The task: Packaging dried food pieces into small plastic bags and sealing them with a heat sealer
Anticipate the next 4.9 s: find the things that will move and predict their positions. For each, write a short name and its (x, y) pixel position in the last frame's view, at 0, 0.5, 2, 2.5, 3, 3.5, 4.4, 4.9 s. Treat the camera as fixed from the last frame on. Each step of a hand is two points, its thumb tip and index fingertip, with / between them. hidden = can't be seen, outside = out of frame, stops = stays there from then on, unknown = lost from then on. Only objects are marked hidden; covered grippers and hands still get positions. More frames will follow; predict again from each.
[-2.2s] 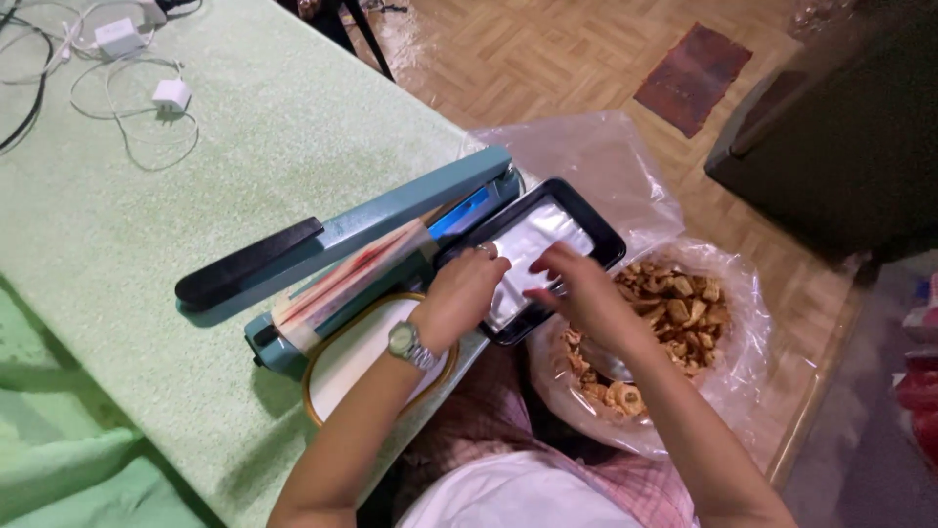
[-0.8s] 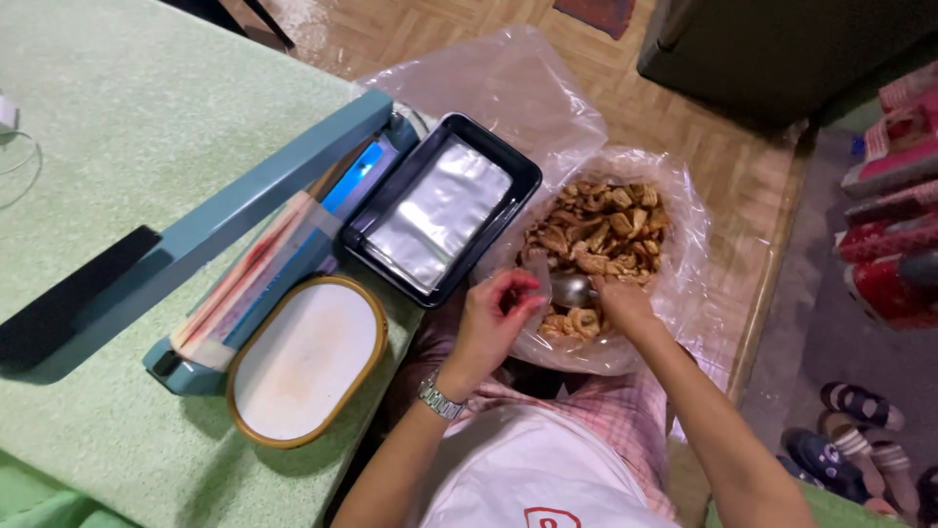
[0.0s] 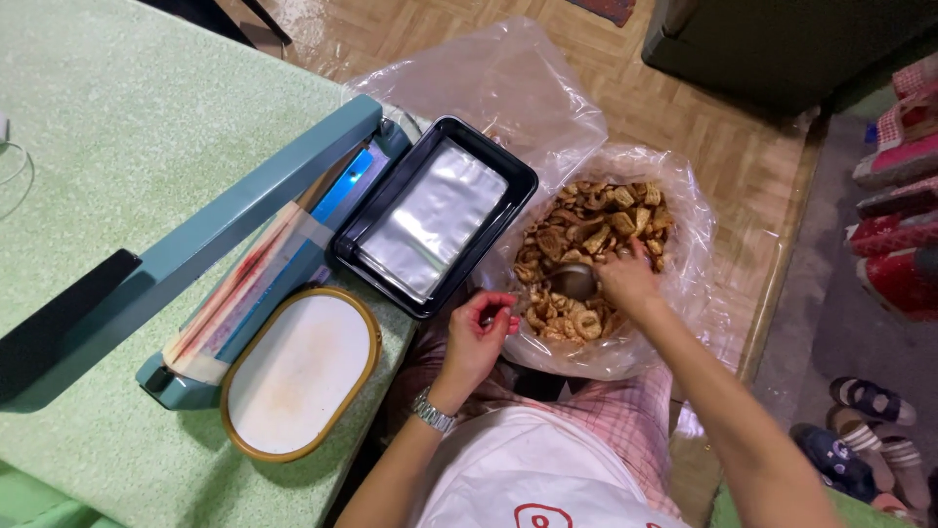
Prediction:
small clear plastic bag: (501, 285) (501, 278) (530, 270) (550, 264) (577, 262) (579, 268) (572, 268) (575, 276)
metal scoop: (579, 280) (589, 305) stops
rounded dried food piece: hidden (573, 304) (565, 312) (587, 297) (606, 292) (596, 289) (578, 290) (567, 291)
left hand: (509, 310)/(514, 301) (502, 302)/(507, 295) (533, 293)/(536, 285) (557, 284)/(561, 277) (584, 287)/(584, 283) (590, 299)/(585, 297) (575, 283)/(568, 282) (594, 343)/(571, 250)
right hand: (601, 285)/(598, 276) (599, 301)/(596, 302) (587, 313)/(582, 301) (602, 319)/(607, 313) (600, 318)/(614, 315) (606, 305)/(609, 305) (582, 293)/(586, 288) (588, 285)/(586, 288)

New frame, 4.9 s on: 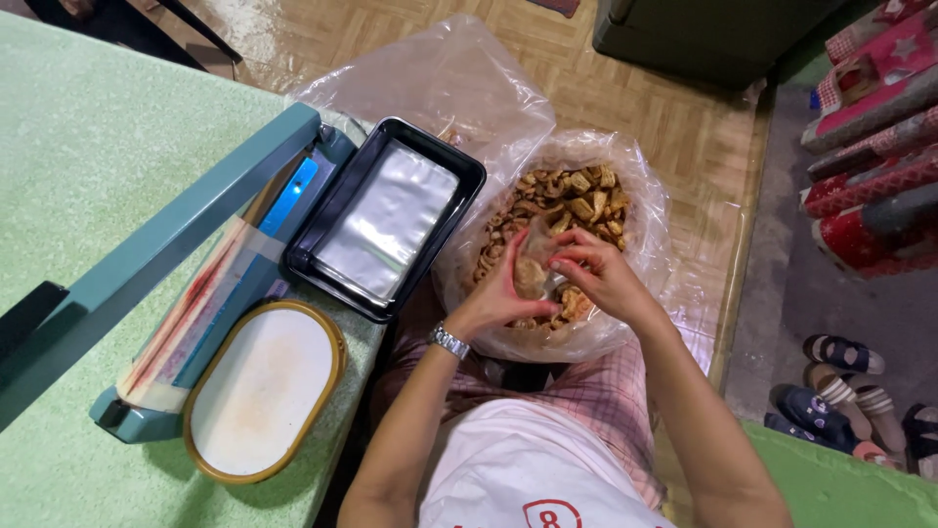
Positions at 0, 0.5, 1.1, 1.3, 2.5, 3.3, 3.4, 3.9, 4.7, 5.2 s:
small clear plastic bag: (535, 260) (535, 254) (496, 254) (501, 255) (534, 255) (539, 262) (538, 262) (555, 293) (557, 293) (552, 264)
rounded dried food piece: (529, 276) (528, 268) (487, 265) (492, 265) hidden hidden hidden hidden hidden hidden
left hand: (559, 324)/(530, 235) (539, 306)/(528, 255) (527, 295)/(501, 256) (526, 298)/(492, 259) (532, 297)/(520, 234) (522, 296)/(522, 236) (520, 297)/(521, 238) (543, 321)/(560, 258) (561, 320)/(544, 238) (568, 312)/(554, 254)
right hand: (548, 268)/(547, 271) (556, 251)/(547, 242) (521, 289)/(535, 278) (530, 288)/(538, 278) (606, 264)/(590, 242) (597, 274)/(602, 255) (590, 272)/(596, 255) (578, 303)/(569, 305) (574, 297)/(573, 285) (598, 274)/(580, 260)

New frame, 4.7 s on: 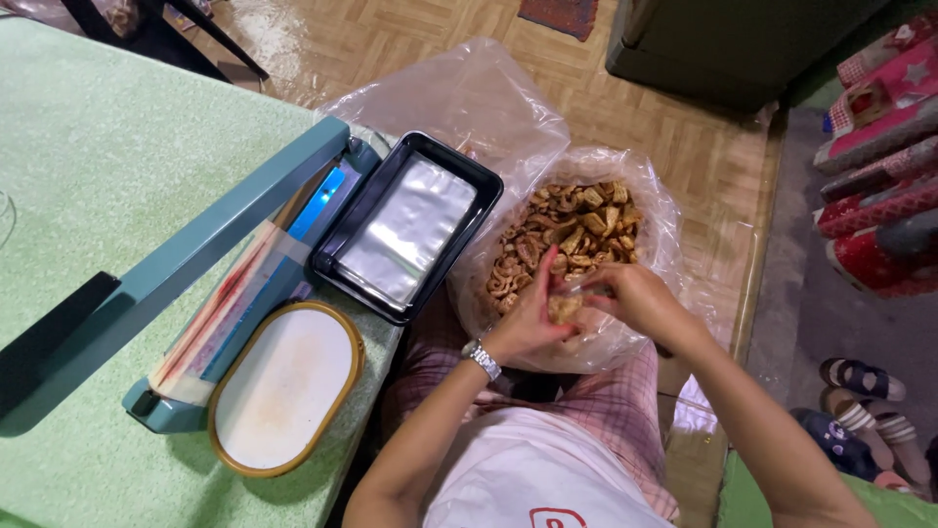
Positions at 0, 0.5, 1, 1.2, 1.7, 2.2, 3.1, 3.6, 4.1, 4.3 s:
small clear plastic bag: (569, 305) (564, 276) (526, 266) (519, 263) (520, 267) (522, 272) (510, 268) (530, 270) (545, 273) (537, 274)
curved dried food piece: hidden hidden hidden hidden hidden hidden hidden (612, 245) (562, 255) (546, 265)
left hand: (572, 332)/(556, 251) (579, 323)/(566, 267) (551, 305)/(514, 238) (549, 305)/(515, 244) (550, 307)/(518, 252) (553, 312)/(520, 252) (533, 302)/(500, 249) (547, 304)/(521, 245) (535, 313)/(530, 252) (538, 312)/(527, 252)
right hand: (585, 309)/(585, 297) (609, 286)/(592, 273) (549, 322)/(551, 313) (533, 335)/(547, 332) (543, 320)/(547, 313) (557, 304)/(556, 299) (522, 299)/(521, 294) (634, 258)/(652, 254) (585, 268)/(586, 268) (543, 289)/(557, 286)

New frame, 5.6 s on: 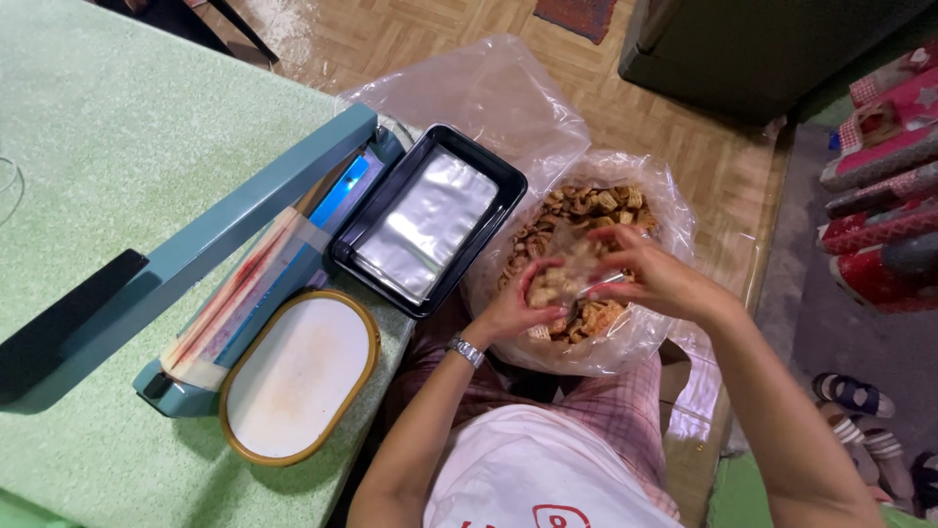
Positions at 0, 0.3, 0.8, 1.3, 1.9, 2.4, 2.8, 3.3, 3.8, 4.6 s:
small clear plastic bag: (566, 279) (572, 285) (547, 257) (523, 260) (532, 257) (547, 258) (556, 272) (535, 256) (541, 257) (559, 278)
left hand: (568, 328)/(563, 270) (568, 314)/(572, 283) (561, 303)/(548, 246) (543, 289)/(507, 249) (546, 291)/(518, 245) (558, 302)/(541, 250) (566, 315)/(553, 257) (546, 287)/(527, 249) (549, 300)/(527, 250) (572, 325)/(568, 266)
right hand: (590, 300)/(592, 292) (589, 298)/(595, 286) (579, 238)/(587, 233) (548, 290)/(544, 282) (534, 301)/(549, 292) (610, 214)/(608, 206) (572, 259)/(573, 256) (544, 296)/(550, 278) (550, 260)/(536, 255) (570, 282)/(578, 275)

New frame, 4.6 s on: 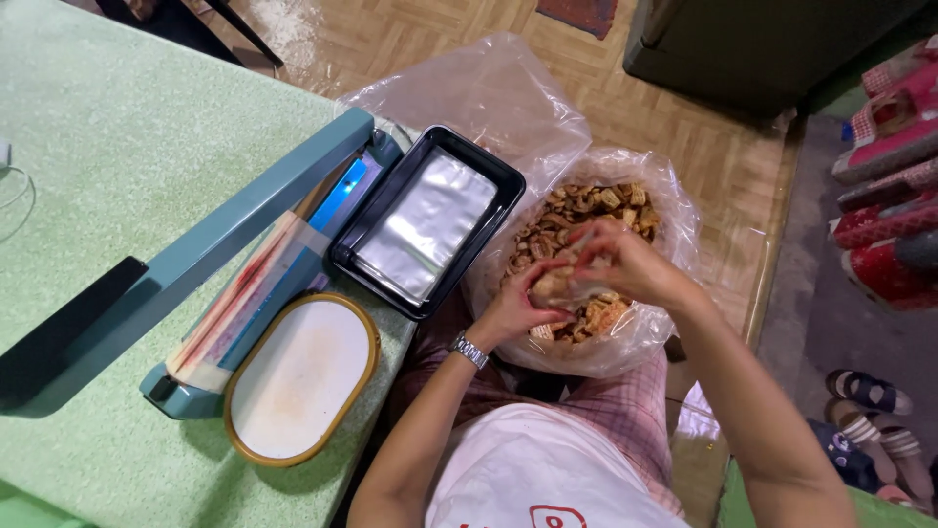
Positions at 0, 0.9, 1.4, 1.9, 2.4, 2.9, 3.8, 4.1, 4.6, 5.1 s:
small clear plastic bag: (561, 280) (533, 282) (276, 359) (240, 360) (235, 355) (251, 367) (295, 335) (285, 340) (279, 345) (366, 302)
teal heat sealer: (240, 276) (240, 276) (240, 276) (240, 276) (240, 276) (240, 276) (240, 276) (240, 276) (240, 276) (304, 242)
left hand: (575, 328)/(570, 268) (558, 362)/(502, 271) (314, 411)/(203, 345) (230, 410)/(201, 324) (230, 353)/(216, 342) (182, 385)/(184, 393) (206, 327)/(202, 341) (206, 335)/(202, 312) (192, 329)/(202, 287) (220, 268)/(226, 266)
right hand: (572, 284)/(580, 277) (568, 306)/(545, 245) (314, 357)/(282, 298) (269, 343)/(246, 293) (241, 358)/(194, 329) (278, 328)/(265, 330) (255, 283)/(258, 278) (248, 272)/(243, 269) outside (111, 310)/(94, 270)

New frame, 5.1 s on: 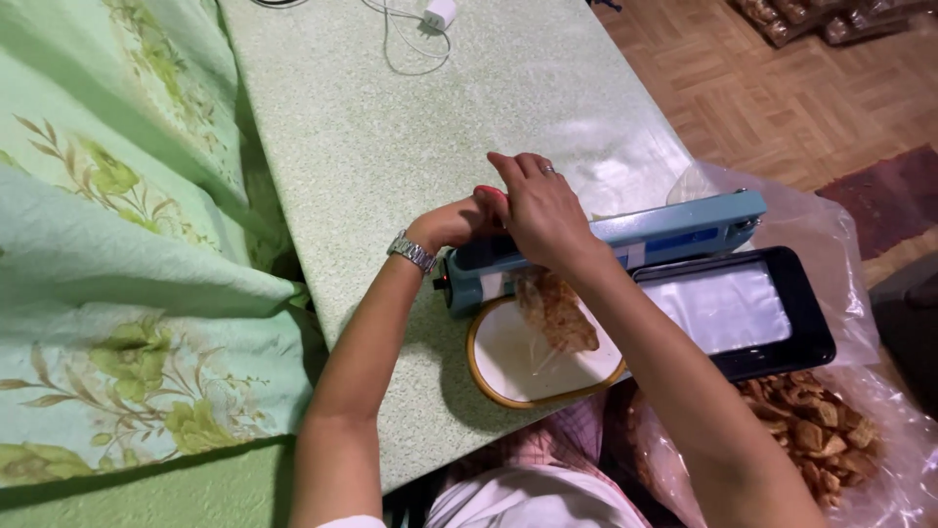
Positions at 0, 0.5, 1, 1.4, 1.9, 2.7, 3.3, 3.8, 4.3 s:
small clear plastic bag: (555, 311) (553, 310) (557, 307) (557, 307) (554, 306) (549, 300) (613, 329) (897, 361) hidden
small clear plastic bag: hidden hidden hidden hidden hidden hidden hidden (782, 329) (733, 309)
left hand: (479, 197)/(484, 199) (502, 215)/(499, 229) (487, 210)/(501, 203) (503, 203)/(494, 196) (521, 194)/(497, 202) (528, 192)/(505, 194) (601, 336)/(554, 271) (767, 378)/(763, 307) (659, 316)/(662, 316)
right hand: (484, 192)/(491, 156) (481, 190)/(487, 161) (487, 178)/(496, 141) (513, 169)/(504, 138) (576, 295)/(564, 286) (551, 289)/(553, 276) (615, 377)/(634, 318) (858, 377)/(932, 376) (695, 343)/(714, 320)

